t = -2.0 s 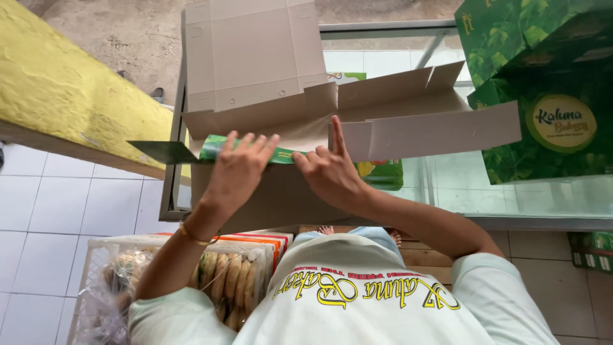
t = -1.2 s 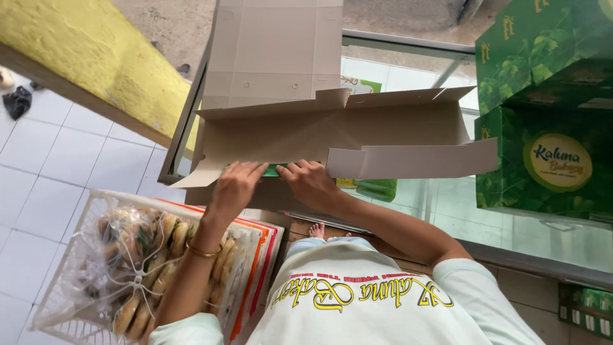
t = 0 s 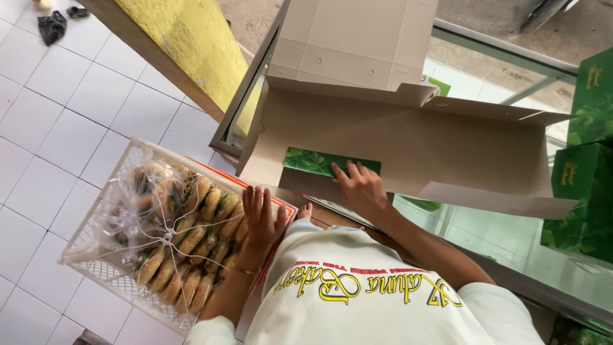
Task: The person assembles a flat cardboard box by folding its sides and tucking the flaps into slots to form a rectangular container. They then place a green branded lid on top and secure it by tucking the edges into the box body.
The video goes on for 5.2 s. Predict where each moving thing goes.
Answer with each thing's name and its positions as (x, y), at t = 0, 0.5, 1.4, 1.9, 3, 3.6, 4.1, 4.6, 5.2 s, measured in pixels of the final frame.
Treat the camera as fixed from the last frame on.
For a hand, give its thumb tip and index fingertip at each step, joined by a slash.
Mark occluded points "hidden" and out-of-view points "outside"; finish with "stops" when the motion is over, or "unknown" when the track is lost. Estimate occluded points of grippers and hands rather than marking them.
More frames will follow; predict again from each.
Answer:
green folding cardboard bakery box with attached lid: (402, 144) (410, 150) (399, 134) (405, 133) (369, 130) (437, 91) (474, 111) stops
left hand: (282, 207)/(268, 190) (277, 169)/(284, 151) (274, 134)/(279, 122) (272, 135)/(274, 127) (292, 163)/(288, 181) (405, 175)/(387, 138) (415, 179)/(407, 143) (391, 190)/(387, 197) (412, 197)/(407, 201)
right hand: (336, 181)/(335, 164) (336, 185)/(336, 167) (342, 162)/(337, 155) (344, 163)/(339, 153) (416, 199)/(411, 180) (408, 218)/(405, 197) (378, 235)/(393, 198) (414, 221)/(418, 220) (401, 233)/(412, 226)

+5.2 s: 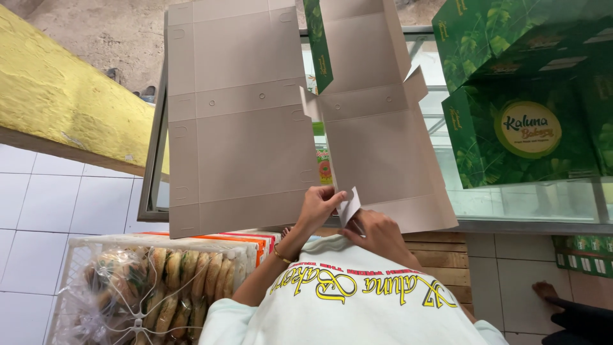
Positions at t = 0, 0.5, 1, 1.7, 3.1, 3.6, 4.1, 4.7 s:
green folding cardboard bakery box with attached lid: (364, 101) (366, 99) (375, 105) (369, 98) (377, 111) (380, 110) (377, 109) (369, 110)
left hand: (344, 193)/(345, 198) (334, 182)/(338, 186) (354, 201)/(353, 202) (328, 186)/(330, 189) (356, 207)/(358, 206) (357, 202)/(359, 201) (354, 195)/(360, 202) (355, 199)/(341, 209)
right hand: (343, 231)/(354, 220) (365, 227)/(370, 217) (369, 211)/(378, 209) (391, 196)/(389, 192) (372, 216)/(370, 206) (377, 216)/(374, 204) (377, 213)/(366, 200) (358, 197)/(357, 198)

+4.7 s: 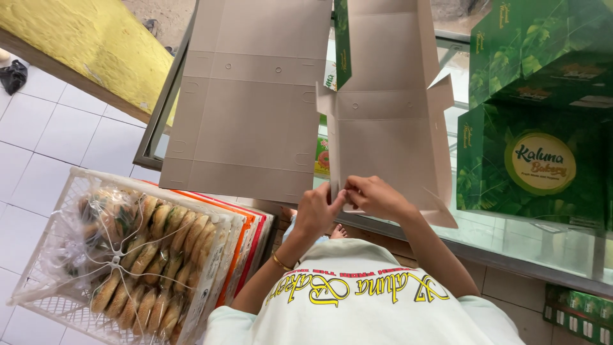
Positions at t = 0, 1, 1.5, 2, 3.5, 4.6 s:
green folding cardboard bakery box with attached lid: (380, 105) (381, 105) (377, 97) (398, 89) (391, 92) (398, 97)
left hand: (346, 192)/(330, 199) (342, 189)/(336, 191) (323, 177)/(315, 174) (326, 150)/(321, 131) (399, 191)/(396, 171) (406, 207)/(417, 183)
right hand: (349, 191)/(348, 191) (349, 190)/(349, 190) (434, 169)/(441, 151) (426, 185)/(427, 187) (407, 189)/(402, 194) (410, 193)/(406, 197)

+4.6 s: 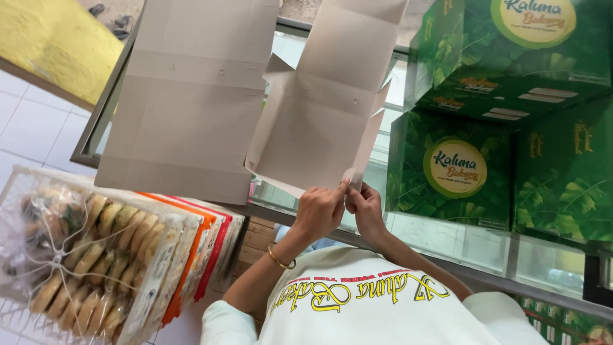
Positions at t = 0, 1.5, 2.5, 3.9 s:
green folding cardboard bakery box with attached lid: (331, 96) (327, 100) (324, 96) (333, 109)
left hand: (339, 201)/(347, 178) (347, 214)/(345, 186) (347, 204)/(341, 196) (350, 210)/(346, 217)
right hand: (350, 189)/(347, 193) (354, 197)/(348, 198) (352, 188)/(354, 177) (351, 194)/(364, 173)

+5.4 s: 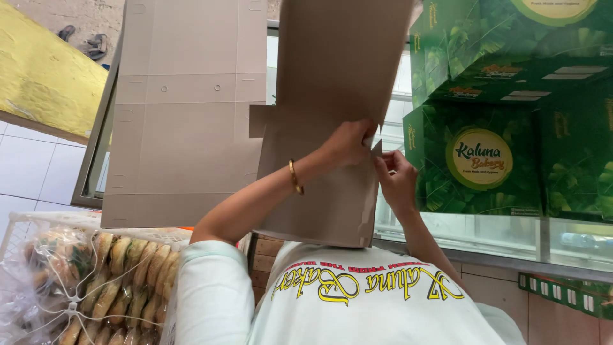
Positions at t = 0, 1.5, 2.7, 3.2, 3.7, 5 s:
green folding cardboard bakery box with attached lid: (324, 125) (323, 163) (323, 165) (324, 166) (323, 154) (325, 128)
left hand: (363, 140)/(367, 132) (374, 171)/(377, 158) (365, 171)/(372, 157) (338, 142)/(363, 148) (370, 159)/(376, 155) (370, 143)/(376, 144)
right hand: (376, 157)/(380, 157) (388, 176)/(403, 159) (376, 167)/(386, 156) (377, 167)/(385, 158) (367, 165)/(367, 175) (361, 159)/(382, 133)

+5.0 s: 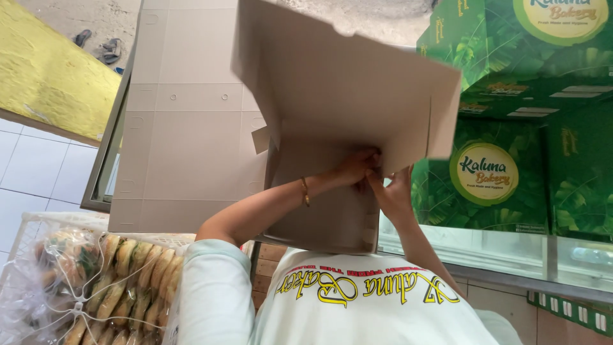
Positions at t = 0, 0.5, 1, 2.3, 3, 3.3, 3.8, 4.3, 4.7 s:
green folding cardboard bakery box with attached lid: (333, 139) (333, 173) (331, 168) (370, 158) (360, 135) (370, 140) (384, 141) (372, 155) (370, 170)
left hand: (377, 155)/(384, 155) (376, 207)/(381, 188) (282, 178)/(267, 149) (311, 196)/(303, 150) (304, 200)/(299, 154) (304, 198)/(299, 157) (299, 206)/(304, 170) (289, 190)/(291, 160) (293, 167)/(293, 170)
right hand: (369, 171)/(390, 147) (378, 163)/(387, 143) (390, 167)/(390, 159) (312, 166)/(318, 153) (325, 105)/(336, 114) (299, 160)/(300, 132) (342, 128)/(325, 117) (325, 157)/(317, 137) (306, 184)/(304, 167)

